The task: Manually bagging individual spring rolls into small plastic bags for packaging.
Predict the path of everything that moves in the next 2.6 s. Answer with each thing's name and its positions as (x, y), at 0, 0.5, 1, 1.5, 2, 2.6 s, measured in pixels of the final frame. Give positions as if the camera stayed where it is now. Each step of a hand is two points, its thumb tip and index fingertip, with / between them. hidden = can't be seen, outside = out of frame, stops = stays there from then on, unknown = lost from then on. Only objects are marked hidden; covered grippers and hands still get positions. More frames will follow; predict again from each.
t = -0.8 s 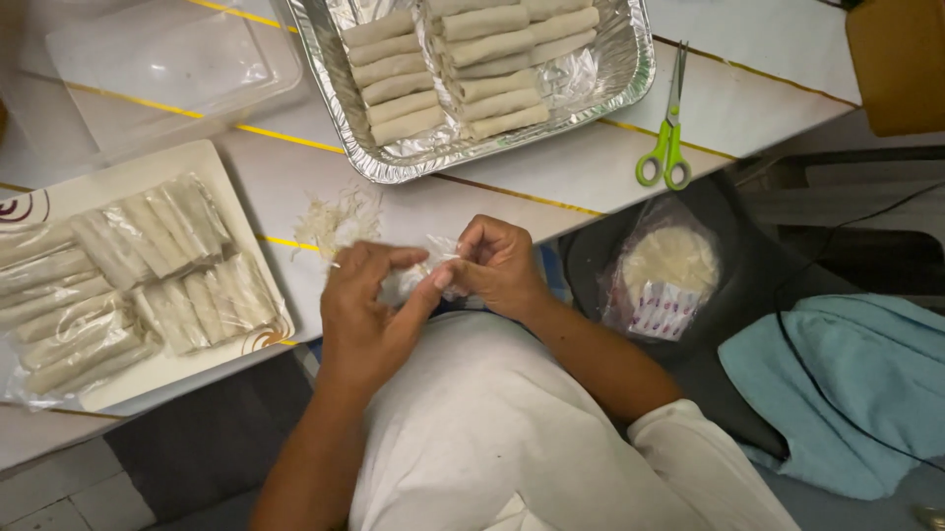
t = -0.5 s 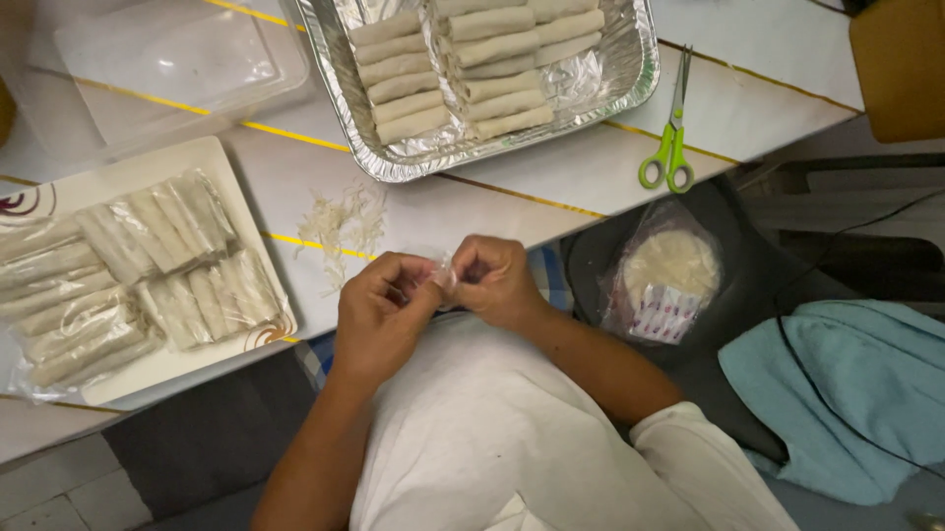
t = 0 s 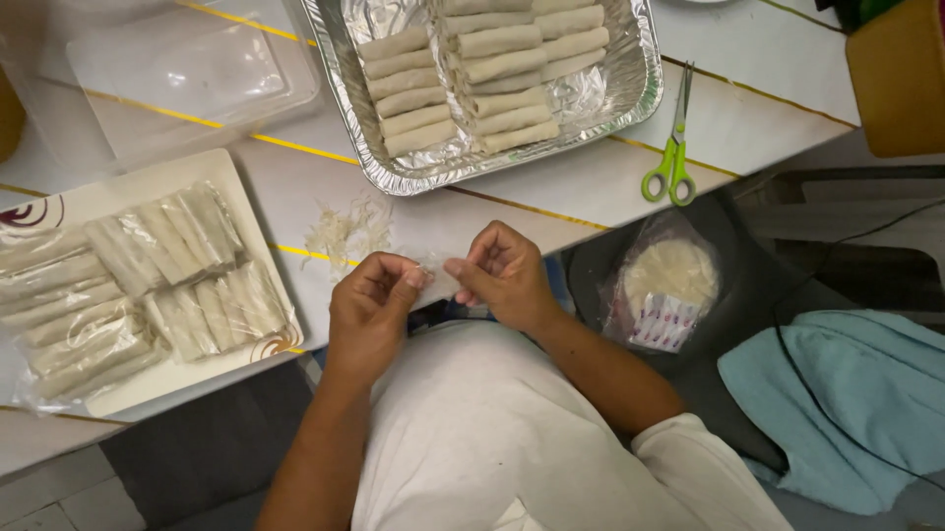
small clear plastic bag: (436, 280) (446, 282) (441, 307) (454, 297) (454, 296) (466, 300)
left hand: (419, 268)/(422, 276) (440, 283)/(427, 284) (425, 285)/(400, 279) (466, 329)/(484, 329) (437, 311)/(431, 315) (456, 302)/(449, 319)
right hand: (451, 268)/(467, 268) (453, 259)/(449, 258) (463, 316)/(461, 303) (453, 286)/(462, 271) (458, 292)/(461, 279) (459, 298)/(472, 284)

